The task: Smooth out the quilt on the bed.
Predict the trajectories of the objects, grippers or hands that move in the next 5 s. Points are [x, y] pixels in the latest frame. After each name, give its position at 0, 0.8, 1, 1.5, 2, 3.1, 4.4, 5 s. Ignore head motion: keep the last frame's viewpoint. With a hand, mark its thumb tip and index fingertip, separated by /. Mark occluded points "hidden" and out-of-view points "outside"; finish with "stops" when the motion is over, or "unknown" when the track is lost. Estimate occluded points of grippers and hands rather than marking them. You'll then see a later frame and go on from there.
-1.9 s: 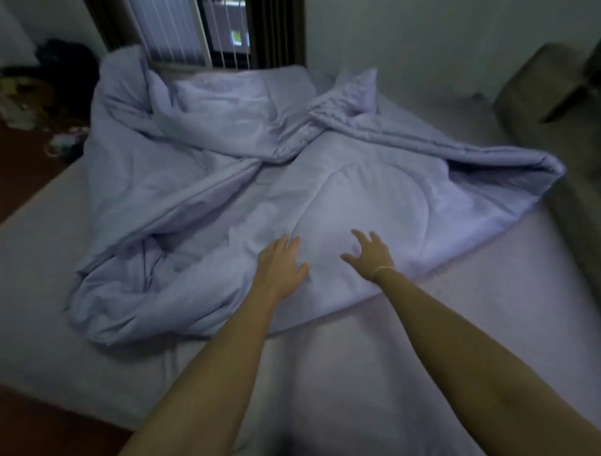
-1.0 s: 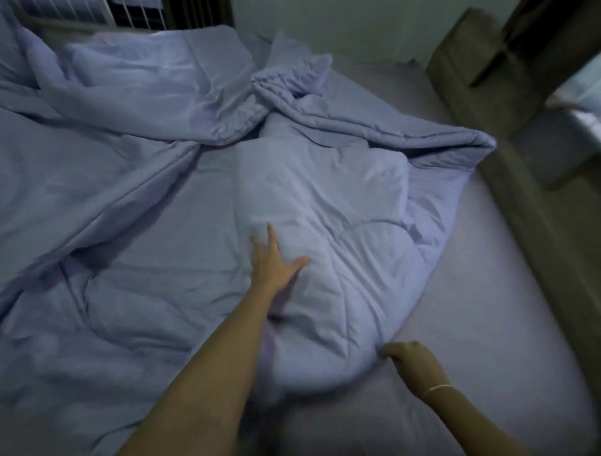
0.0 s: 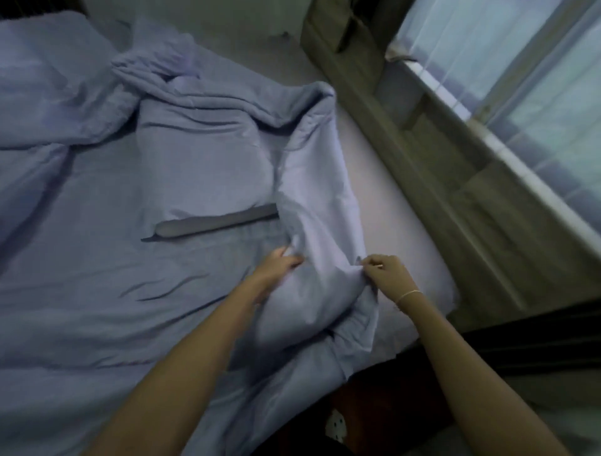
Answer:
lavender quilt: [178, 249] [352, 247] [357, 243] [366, 249] [348, 245] [130, 250] outside outside
left hand: [302, 258]/[304, 255] [402, 310]/[393, 297] [393, 327]/[381, 308] [421, 308]/[409, 311] [381, 328]/[373, 296] [48, 372]/[21, 341] outside outside
right hand: [361, 266]/[353, 268] [505, 317]/[504, 309] [463, 318]/[465, 321] [457, 300]/[453, 304] [430, 301]/[448, 292] [159, 322]/[172, 277] outside outside

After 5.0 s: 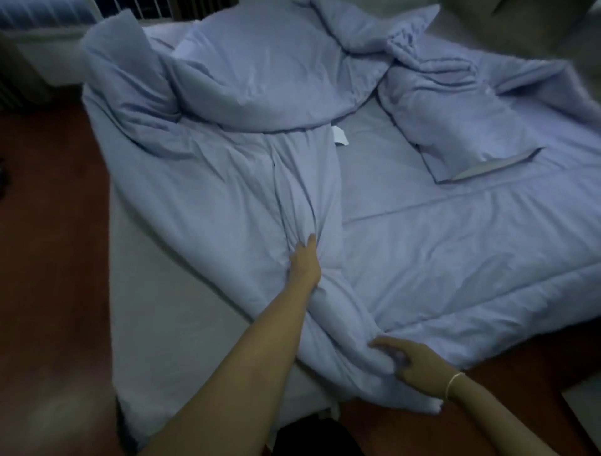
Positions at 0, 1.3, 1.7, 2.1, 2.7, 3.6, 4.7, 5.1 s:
lavender quilt: [352, 188] [291, 242] [288, 245] [243, 274] [141, 316] [352, 189] stops
left hand: [310, 260]/[310, 236] [248, 312]/[225, 272] [148, 339]/[151, 310] [133, 352]/[139, 335] outside outside outside [22, 77]/[34, 67]
right hand: [397, 371]/[364, 350] [237, 396]/[239, 402] [253, 390]/[303, 339] [168, 420]/[164, 373] [64, 453]/[106, 409] [64, 412]/[98, 372] [29, 157]/[50, 147] [69, 95]/[86, 96]

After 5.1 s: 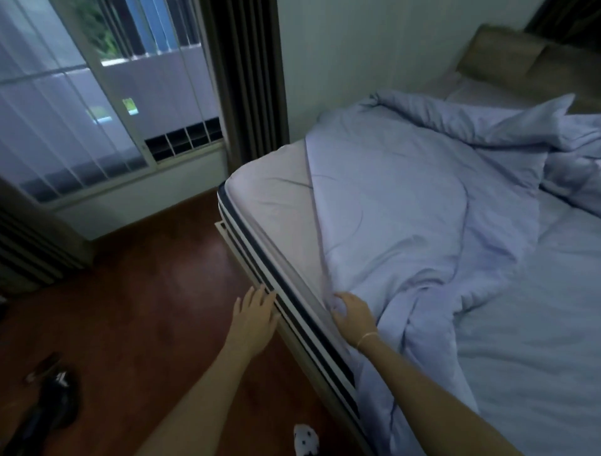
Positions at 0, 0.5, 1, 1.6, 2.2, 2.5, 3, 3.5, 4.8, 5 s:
lavender quilt: [470, 254] [470, 254] [470, 254] [388, 174] [375, 193] [367, 204] [348, 152] [279, 153] [272, 153] [400, 253]
left hand: [277, 309]/[274, 286] [268, 213]/[271, 198] [290, 179]/[297, 172] [288, 168]/[297, 161] [329, 202]/[345, 184] [327, 200]/[337, 196] [325, 137]/[332, 135] [221, 147]/[233, 152] [198, 154]/[206, 152] [209, 148]/[220, 143]
right hand: [333, 309]/[336, 298] [317, 236]/[325, 229] [351, 191]/[368, 185] [286, 205]/[287, 206] [371, 218]/[400, 222] [367, 236]/[398, 237] [288, 187]/[285, 181] [230, 177]/[252, 178] [200, 187]/[215, 190] [218, 174]/[237, 177]

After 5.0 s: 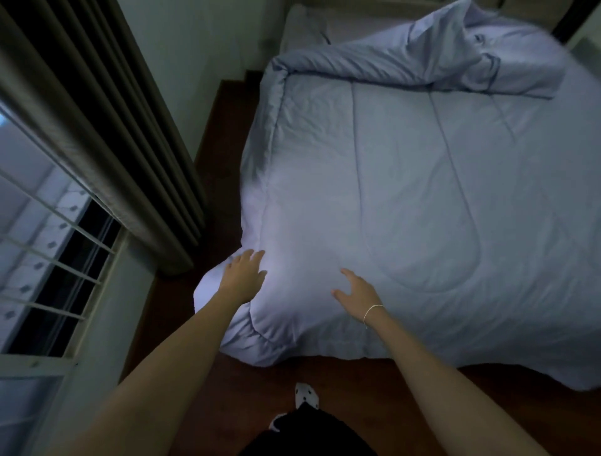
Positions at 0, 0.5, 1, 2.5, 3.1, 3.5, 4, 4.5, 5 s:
lavender quilt: [413, 202] [413, 202] [413, 202] [413, 202] [373, 25] [362, 3] outside outside outside
left hand: [265, 269]/[261, 249] [238, 212]/[237, 193] [210, 159]/[215, 145] [271, 18]/[277, 12] [305, 8]/[313, 15] [325, 20]/[336, 21] [298, 6]/[304, 7] outside [312, 9]/[315, 8]
right hand: [332, 289]/[342, 270] [283, 229]/[296, 211] [261, 202]/[282, 196] [303, 41]/[323, 45] [322, 40]/[329, 42] [300, 21]/[307, 22] [344, 6]/[365, 21] [316, 7]/[333, 7] [314, 1]/[332, 4]

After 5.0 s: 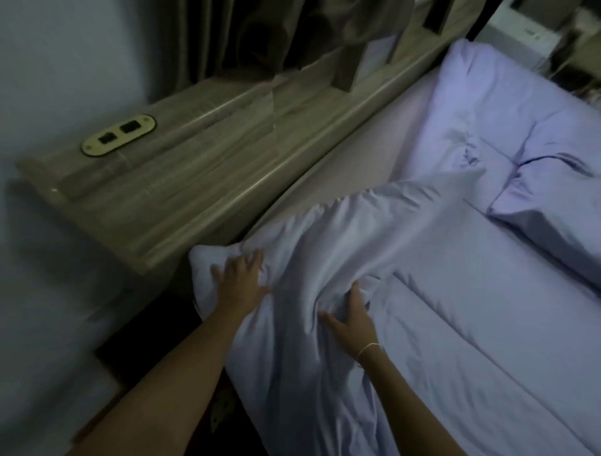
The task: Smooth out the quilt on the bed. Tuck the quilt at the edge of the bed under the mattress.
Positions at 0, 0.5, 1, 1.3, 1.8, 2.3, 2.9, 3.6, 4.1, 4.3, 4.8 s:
lavender quilt: [441, 268] [358, 255] [342, 254] [353, 267] [360, 293] [382, 329] [421, 373] outside stops
left hand: [269, 280]/[256, 257] [162, 338]/[150, 328] [166, 306]/[163, 310] [126, 328]/[129, 325] [202, 325]/[199, 286] [217, 336]/[212, 293] outside/[317, 449] outside outside outside outside
right hand: [317, 310]/[350, 274] [246, 296]/[276, 260] [252, 285]/[256, 266] [225, 297]/[235, 268] [252, 415]/[241, 391] [290, 454]/[285, 408] outside outside outside outside outside

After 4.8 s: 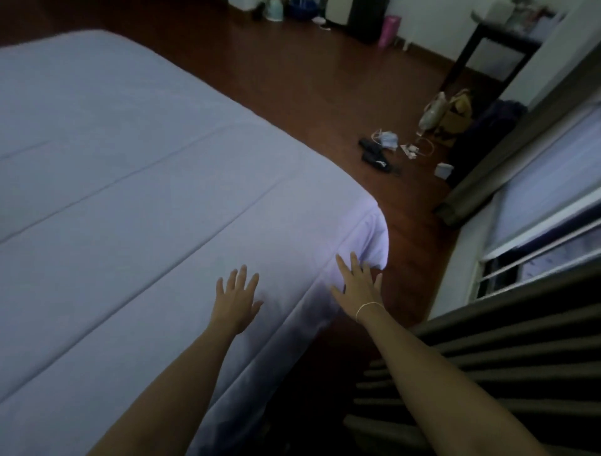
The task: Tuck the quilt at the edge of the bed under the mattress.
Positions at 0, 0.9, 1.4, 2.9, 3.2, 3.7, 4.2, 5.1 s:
lavender quilt: [155, 216] [155, 216] [271, 189] [293, 214] [292, 213] [277, 193] [121, 255] [121, 255]
left hand: [263, 297]/[254, 270] [336, 227]/[321, 213] [361, 222]/[336, 217] [364, 242]/[352, 240] [358, 234]/[349, 232] [355, 215]/[334, 206] [351, 139]/[332, 138] [318, 88]/[302, 87]
right hand: [329, 284]/[339, 254] [375, 196]/[369, 172] [374, 209]/[367, 184] [388, 225]/[373, 224] [384, 208]/[382, 209] [368, 205]/[346, 185] [366, 136]/[352, 117] [330, 74]/[318, 60]

